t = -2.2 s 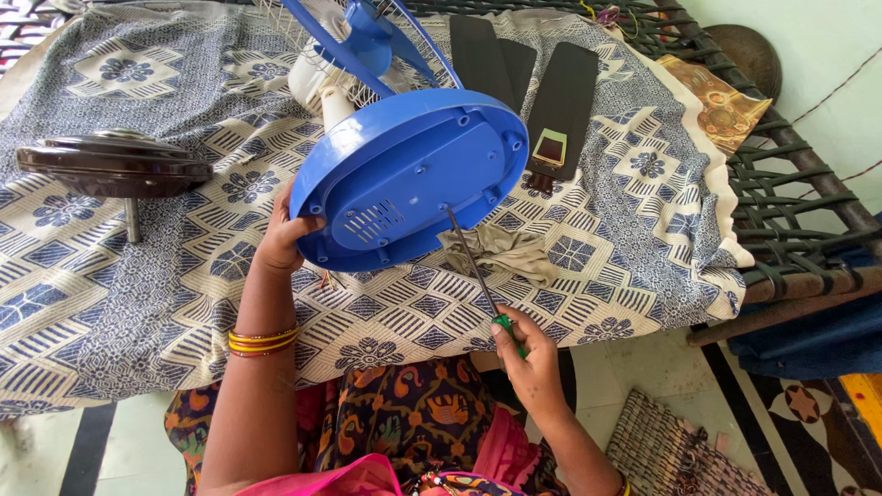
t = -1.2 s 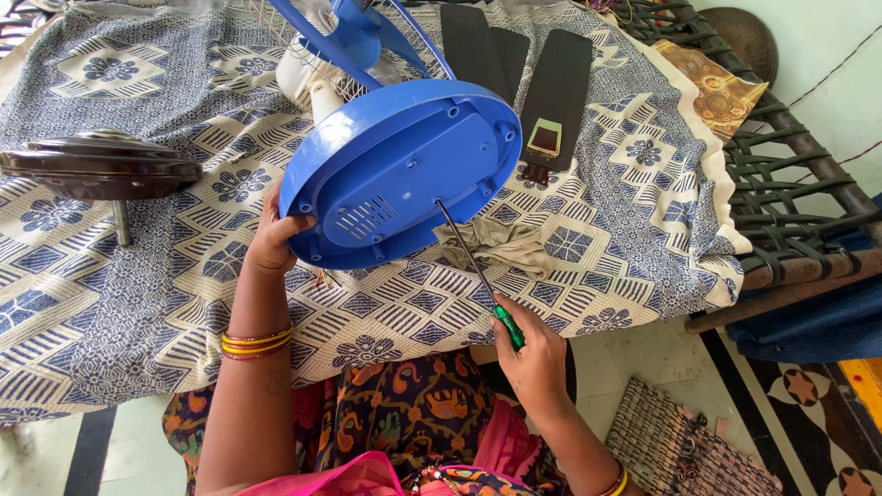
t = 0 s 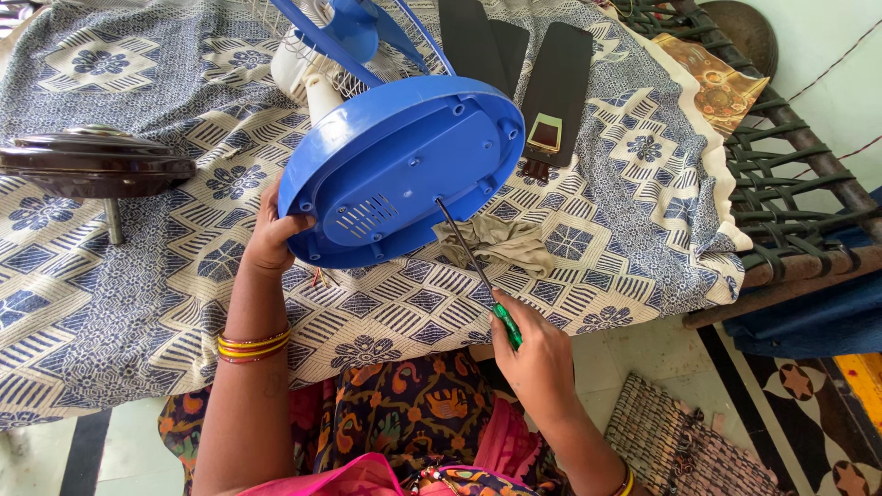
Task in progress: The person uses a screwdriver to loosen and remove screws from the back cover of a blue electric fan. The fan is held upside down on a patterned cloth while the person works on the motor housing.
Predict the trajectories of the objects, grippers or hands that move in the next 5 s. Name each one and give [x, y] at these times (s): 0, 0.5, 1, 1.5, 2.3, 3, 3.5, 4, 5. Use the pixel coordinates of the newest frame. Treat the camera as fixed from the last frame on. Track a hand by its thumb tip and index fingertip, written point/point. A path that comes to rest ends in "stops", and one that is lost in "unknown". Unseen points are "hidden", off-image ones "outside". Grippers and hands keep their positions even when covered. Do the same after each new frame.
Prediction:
left hand: [306, 221]/[317, 164] [306, 222]/[321, 175] [308, 226]/[324, 183] [303, 217]/[318, 163] [306, 222]/[318, 165] [304, 225]/[317, 164] [301, 227]/[315, 163] [303, 226]/[316, 162] [300, 229]/[317, 185]
right hand: [493, 314]/[498, 290] [506, 304]/[491, 295] [503, 308]/[504, 276] [498, 323]/[497, 296] [487, 319]/[476, 305] [487, 319]/[480, 303] [488, 319]/[484, 302] [489, 319]/[485, 302] [499, 310]/[496, 278]

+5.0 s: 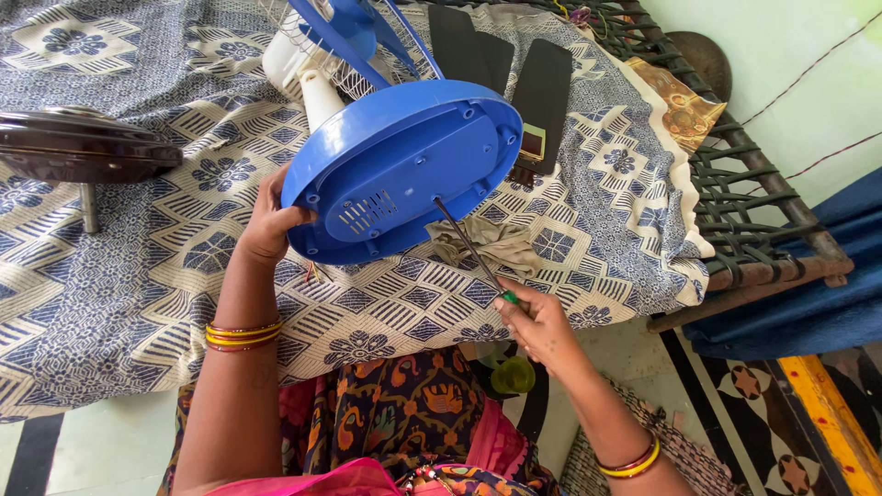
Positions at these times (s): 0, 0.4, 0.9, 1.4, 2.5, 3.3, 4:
blue table fan: [391, 139] [387, 138] [386, 133] [390, 137] [372, 131] [383, 137] [381, 136]
green-handled screwdriver: [489, 274] [494, 256] [483, 271] [480, 262] [473, 263] [484, 266] [468, 252]
right hand: [496, 302]/[492, 273] [527, 299]/[513, 261] [493, 307]/[491, 280] [510, 312]/[491, 271] [490, 312]/[489, 284] [503, 308]/[507, 274] [479, 303]/[486, 280]

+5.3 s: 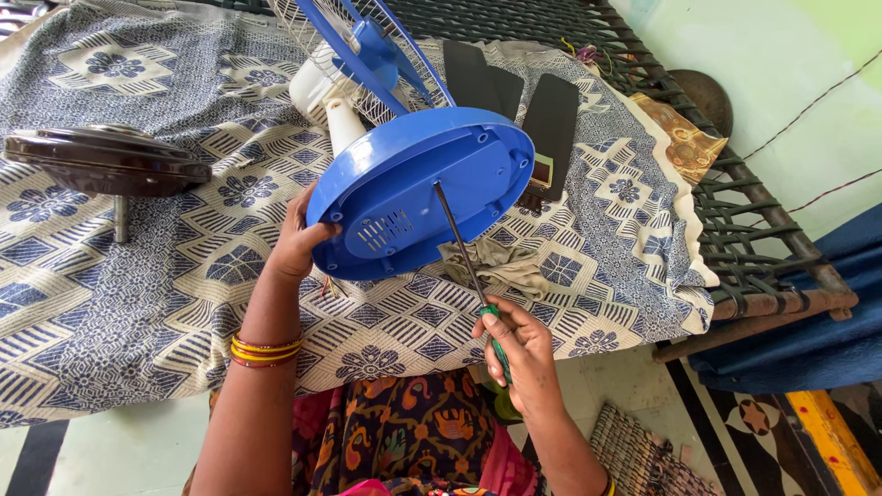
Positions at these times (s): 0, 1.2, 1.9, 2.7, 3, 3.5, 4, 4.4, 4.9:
blue table fan: [408, 160] [410, 160] [410, 160] [412, 160] [411, 161] [412, 161] [415, 160] [409, 155] [389, 146]
green-handled screwdriver: [474, 281] [481, 281] [481, 280] [481, 281] [481, 282] [499, 272] [503, 260] [496, 238] outside
left hand: [332, 232]/[346, 178] [333, 232]/[346, 180] [333, 232]/[346, 179] [333, 230]/[346, 177] [333, 232]/[346, 176] [331, 235]/[348, 185] [333, 237]/[352, 188] [330, 232]/[346, 182] [321, 220]/[313, 193]
right hand: [492, 318]/[482, 298] [496, 314]/[490, 294] [497, 316]/[489, 296] [497, 317]/[489, 297] [496, 316]/[490, 296] [518, 301]/[506, 281] [516, 302]/[518, 268] [542, 287]/[519, 242] [850, 330]/[878, 318]

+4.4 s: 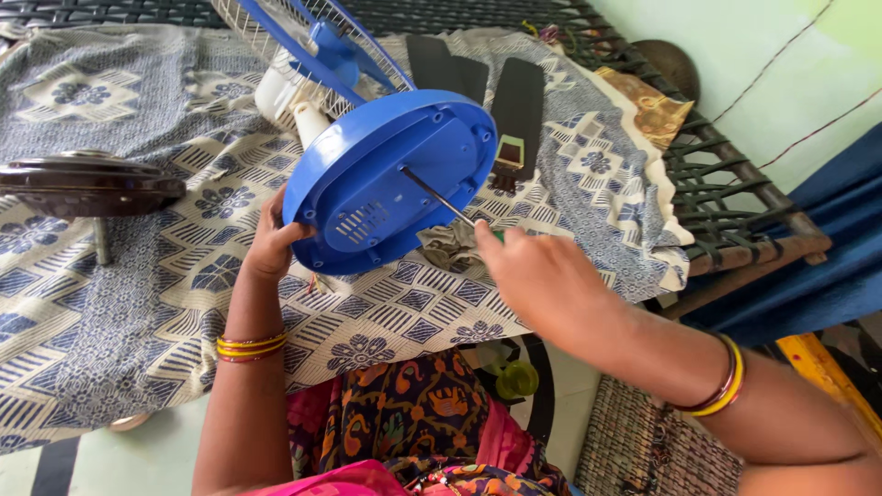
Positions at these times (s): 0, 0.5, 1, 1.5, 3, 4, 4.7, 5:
blue table fan: [378, 149] [358, 142] [361, 152] [357, 158] [360, 155] stops
green-handled screwdriver: [467, 220] [878, 242] [501, 302] [409, 335] [399, 332] [413, 329] [411, 331] [403, 316]
left hand: [308, 233]/[319, 182] [297, 222]/[287, 196] [292, 223]/[269, 189] [303, 257]/[276, 230] [306, 259]/[284, 234] [297, 268]/[286, 227] stops
right hand: [517, 263]/[491, 222] [821, 272]/[846, 258] [510, 332]/[505, 315] [433, 366]/[422, 349] [419, 354]/[402, 344] [420, 356]/[415, 325] [436, 354]/[418, 337] [428, 356]/[417, 324]

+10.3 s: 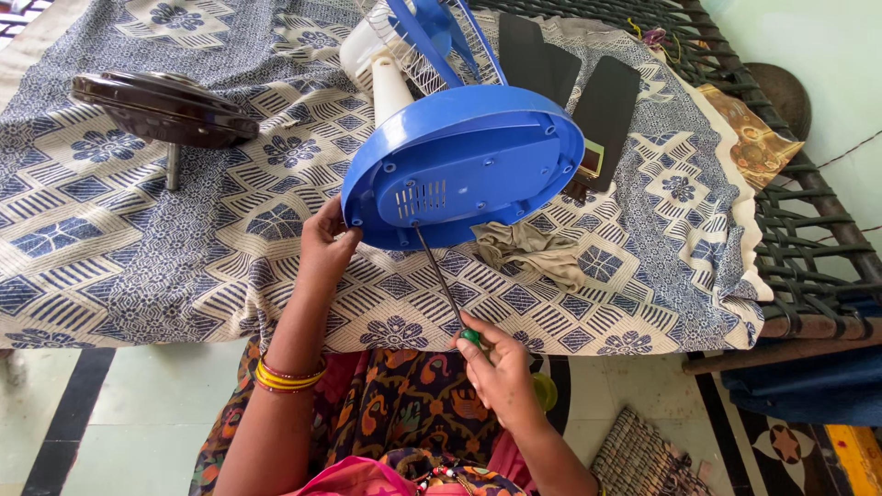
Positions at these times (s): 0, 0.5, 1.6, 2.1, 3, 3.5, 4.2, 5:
right hand: [461, 342]/[458, 313] [477, 335]/[469, 310] [479, 334]/[467, 312] [480, 330]/[456, 316] [476, 326]/[459, 310] [474, 328]/[459, 312] [473, 327]/[458, 312] [461, 334]/[458, 312]

